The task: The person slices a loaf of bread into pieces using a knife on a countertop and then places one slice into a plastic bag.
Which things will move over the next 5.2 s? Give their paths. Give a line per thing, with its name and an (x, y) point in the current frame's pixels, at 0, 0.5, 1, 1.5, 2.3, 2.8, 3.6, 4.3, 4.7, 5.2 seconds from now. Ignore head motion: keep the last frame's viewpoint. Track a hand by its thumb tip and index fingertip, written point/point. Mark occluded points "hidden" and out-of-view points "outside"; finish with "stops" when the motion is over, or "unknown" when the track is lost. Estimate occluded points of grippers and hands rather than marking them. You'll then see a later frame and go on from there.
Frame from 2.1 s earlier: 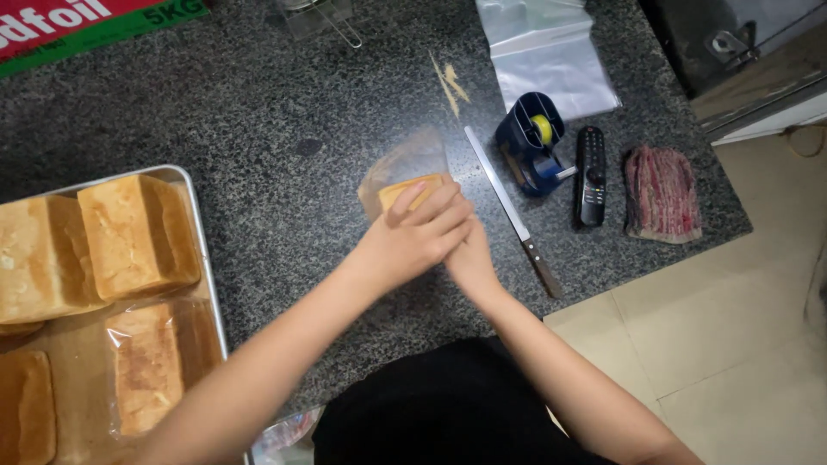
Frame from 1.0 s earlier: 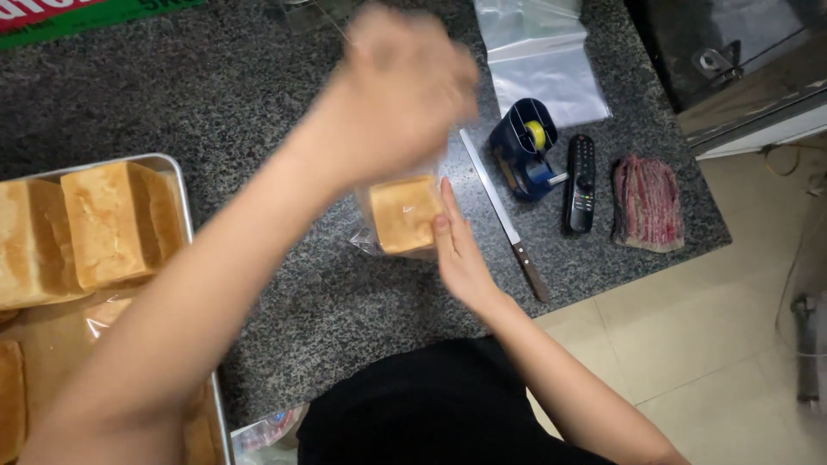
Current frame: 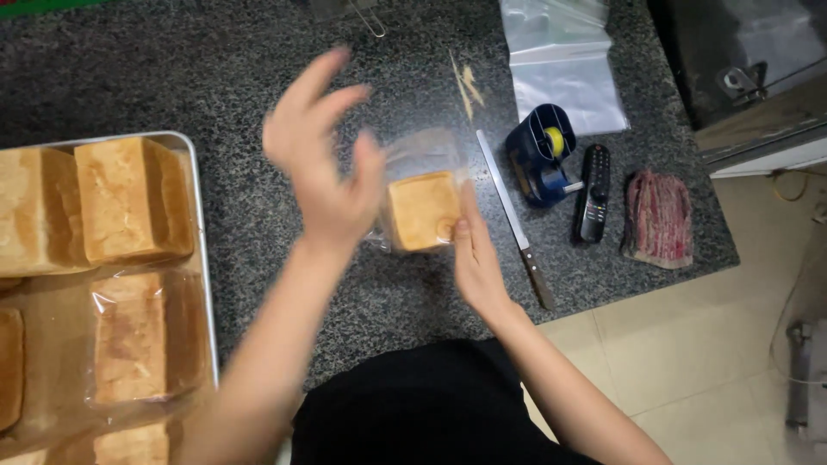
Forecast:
left hand: (369, 132)/(360, 93) (401, 229)/(378, 198) (410, 236)/(379, 202) (410, 238)/(378, 204) (406, 239)/(380, 206) (405, 232)/(384, 196) (401, 229)/(366, 198) (397, 231)/(372, 195) (407, 231)/(367, 200) (406, 236)/(379, 200)
right hand: (461, 220)/(466, 185) (456, 216)/(457, 189) (424, 234)/(393, 233) (407, 222)/(405, 229) (451, 93)/(444, 103) (451, 230)/(483, 177) (463, 232)/(479, 194) (458, 216)/(466, 189) (462, 215)/(465, 187) (448, 230)/(458, 191)

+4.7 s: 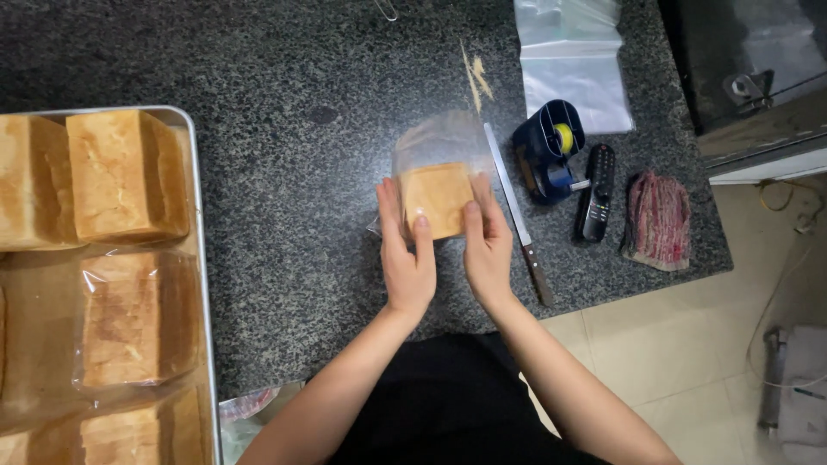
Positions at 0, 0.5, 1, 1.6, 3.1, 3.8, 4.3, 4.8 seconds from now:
left hand: (419, 219)/(378, 184) (417, 224)/(391, 185) (425, 222)/(389, 181) (457, 116)/(464, 115) (450, 241)/(409, 183) (466, 263)/(438, 197) (468, 262)/(451, 203) (467, 267)/(489, 215)
right hand: (475, 205)/(477, 177) (460, 220)/(473, 180) (458, 218)/(472, 179) (456, 225)/(458, 187) (429, 230)/(423, 183) (465, 206)/(481, 148) (480, 178)/(497, 124) (441, 168)/(418, 157)

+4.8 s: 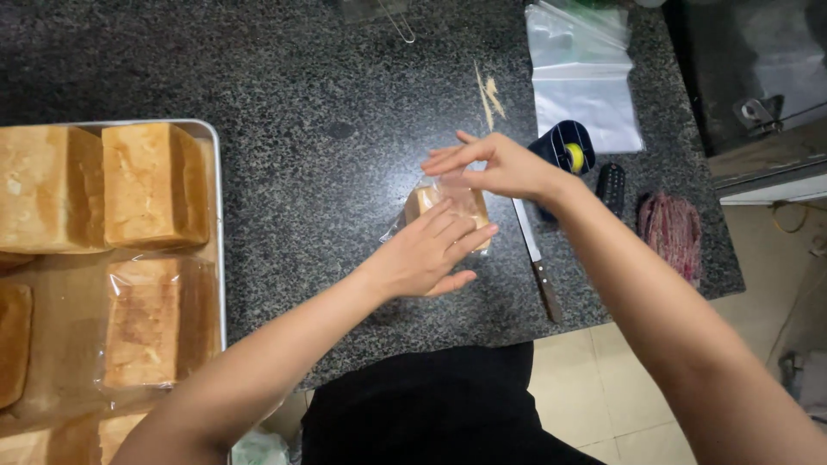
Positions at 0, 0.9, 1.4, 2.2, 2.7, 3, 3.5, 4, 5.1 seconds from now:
left hand: (473, 279)/(495, 228) (465, 277)/(487, 234) (459, 272)/(484, 234) (449, 158)/(463, 144) (464, 148)/(447, 136) (451, 131)/(450, 120) (466, 246)/(404, 154) (430, 227)/(386, 185) (425, 232)/(404, 196)
right hand: (450, 182)/(428, 171) (462, 176)/(443, 172) (457, 198)/(440, 141) (458, 196)/(478, 172) (470, 184)/(471, 187) (473, 184)/(477, 188) (477, 188)/(475, 185) (452, 227)/(488, 175) (478, 215)/(481, 185)

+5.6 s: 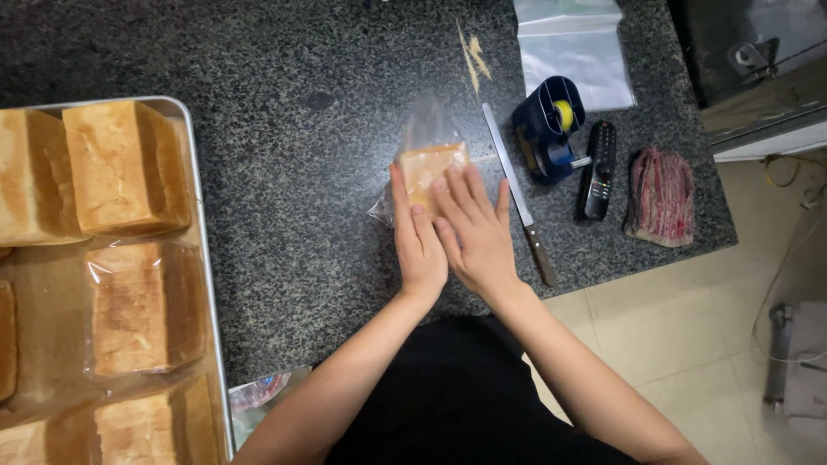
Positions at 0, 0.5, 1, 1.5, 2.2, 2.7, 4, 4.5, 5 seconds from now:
left hand: (417, 204)/(395, 169) (420, 132)/(410, 93) (384, 99)/(393, 74) (439, 236)/(416, 182) (434, 247)/(444, 200) (435, 246)/(453, 202) (445, 244)/(468, 202) (446, 246)/(465, 207) (439, 241)/(465, 206)
right hand: (442, 221)/(441, 181) (431, 228)/(431, 181) (426, 230)/(428, 182) (433, 226)/(425, 179) (468, 203)/(487, 138) (454, 157)/(438, 110) (433, 159)/(406, 133) (465, 144)/(450, 140) (449, 162)/(436, 140)

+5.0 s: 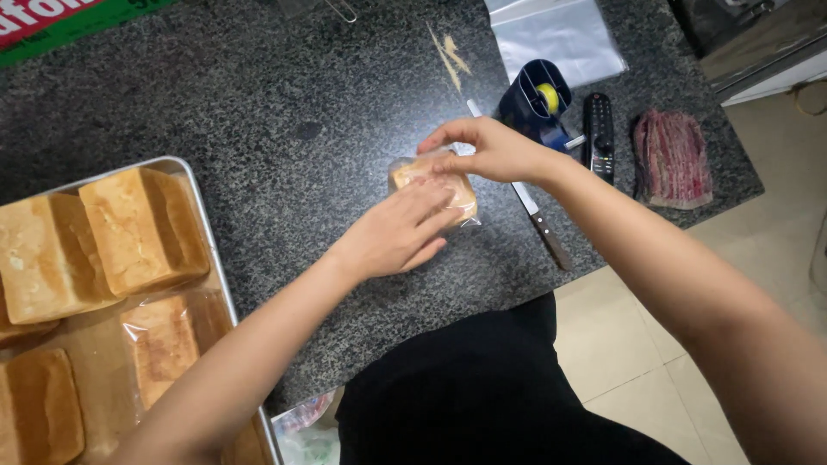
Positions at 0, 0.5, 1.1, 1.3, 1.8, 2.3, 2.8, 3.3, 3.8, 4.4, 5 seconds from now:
left hand: (440, 249)/(458, 211) (427, 167)/(427, 143) (419, 178)/(415, 164) (413, 170)/(413, 164) (434, 213)/(430, 175) (431, 226)/(426, 188) (421, 223)/(409, 182) (417, 216)/(423, 199) (409, 218)/(423, 202) (430, 232)/(434, 194) (428, 231)/(447, 197)
right hand: (437, 169)/(421, 149) (436, 173)/(429, 154) (439, 163)/(434, 157) (440, 166)/(427, 150) (452, 183)/(435, 171) (451, 220)/(431, 192) (447, 237)/(432, 190) (441, 221)/(432, 207) (447, 243)/(435, 229) (457, 213)/(437, 185) (574, 141)/(591, 128)

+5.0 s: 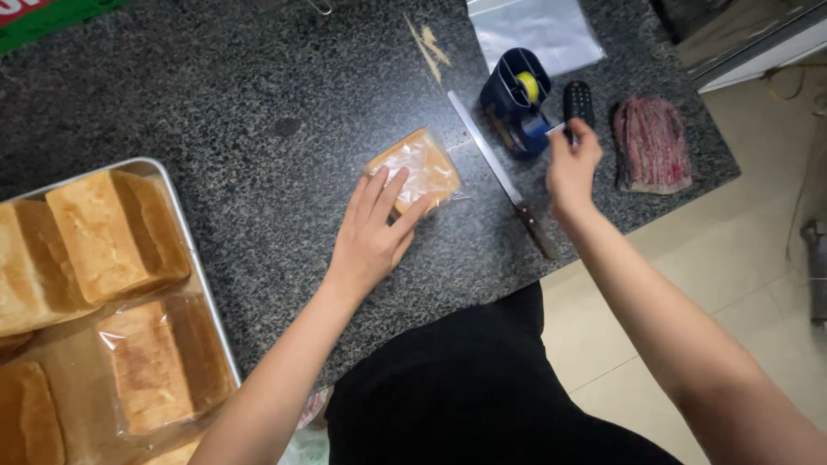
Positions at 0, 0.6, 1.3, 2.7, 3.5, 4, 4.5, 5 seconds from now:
right hand: (555, 133)/(572, 119) (552, 101)/(545, 110) (571, 144)/(566, 149) (549, 145)/(540, 150) (564, 133)/(556, 159) (557, 150)/(545, 156) (543, 151)/(534, 159) (551, 135)/(546, 157)

